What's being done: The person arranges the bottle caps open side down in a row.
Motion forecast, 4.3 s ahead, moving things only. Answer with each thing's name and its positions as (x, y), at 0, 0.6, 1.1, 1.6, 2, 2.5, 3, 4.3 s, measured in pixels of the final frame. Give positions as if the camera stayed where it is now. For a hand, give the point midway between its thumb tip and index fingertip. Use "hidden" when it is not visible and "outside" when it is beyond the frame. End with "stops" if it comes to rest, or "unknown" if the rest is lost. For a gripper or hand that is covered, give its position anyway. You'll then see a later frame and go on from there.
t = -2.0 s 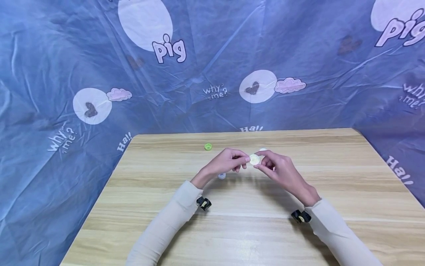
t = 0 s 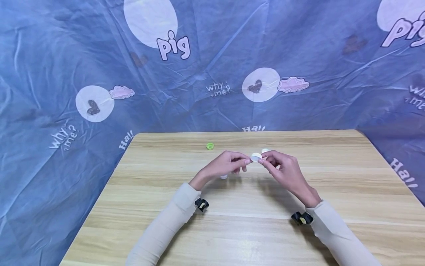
white bottle cap with small gray print: (256, 157) (255, 161) (254, 161) (254, 161) (254, 159) (254, 160) (253, 163) (256, 173)
left hand: (255, 163) (256, 163) (256, 164) (258, 161) (259, 161) (258, 161) (257, 165) (261, 176)
right hand: (266, 161) (264, 164) (263, 166) (263, 161) (262, 162) (262, 163) (260, 166) (263, 175)

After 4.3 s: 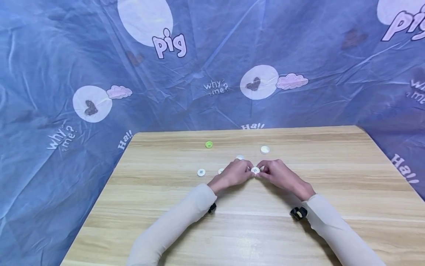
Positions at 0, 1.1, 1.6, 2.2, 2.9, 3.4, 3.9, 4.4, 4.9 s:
left hand: (260, 174) (256, 170) (239, 159) (239, 160) (242, 160) (243, 160) (244, 159) stops
right hand: (262, 174) (263, 174) (258, 165) (250, 160) (247, 161) (247, 160) (248, 158) stops

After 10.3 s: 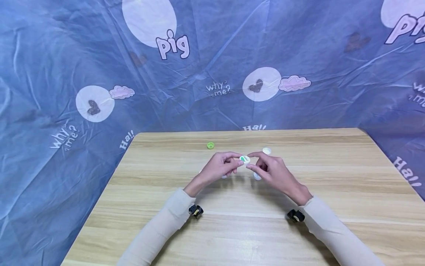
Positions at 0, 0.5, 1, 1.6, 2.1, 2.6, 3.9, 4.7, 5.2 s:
white bottle cap with green logo: (244, 160) (243, 160) (233, 163) (213, 175) (203, 182) stops
left hand: (248, 162) (247, 161) (236, 165) (215, 178) (205, 186) (204, 187) (204, 171) (208, 149) (210, 146)
right hand: (253, 163) (250, 163) (239, 166) (218, 178) (207, 186) (207, 189) (210, 172) (218, 148) (218, 148)

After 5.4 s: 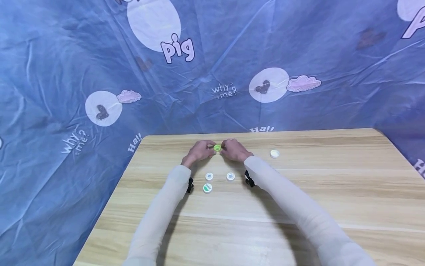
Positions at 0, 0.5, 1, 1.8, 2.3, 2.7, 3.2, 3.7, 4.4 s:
green bottle cap: (217, 148) (219, 149) (220, 149) (229, 163) (233, 166) stops
left hand: (220, 149) (222, 151) (222, 152) (231, 165) (236, 170) stops
right hand: (224, 150) (225, 151) (226, 151) (235, 164) (239, 169) (241, 169) stops

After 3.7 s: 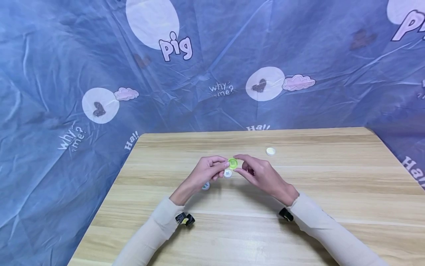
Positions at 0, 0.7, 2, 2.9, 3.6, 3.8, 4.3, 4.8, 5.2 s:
green bottle cap: (232, 163) (233, 163) (233, 164) (232, 170) (231, 166) (232, 167) (232, 167) (229, 173) (228, 178)
left hand: (234, 165) (234, 165) (232, 167) (234, 171) (234, 168) (235, 169) (234, 169) (233, 175) (232, 181)
right hand: (239, 166) (241, 165) (241, 167) (240, 173) (240, 168) (239, 170) (238, 171) (236, 176) (234, 181)

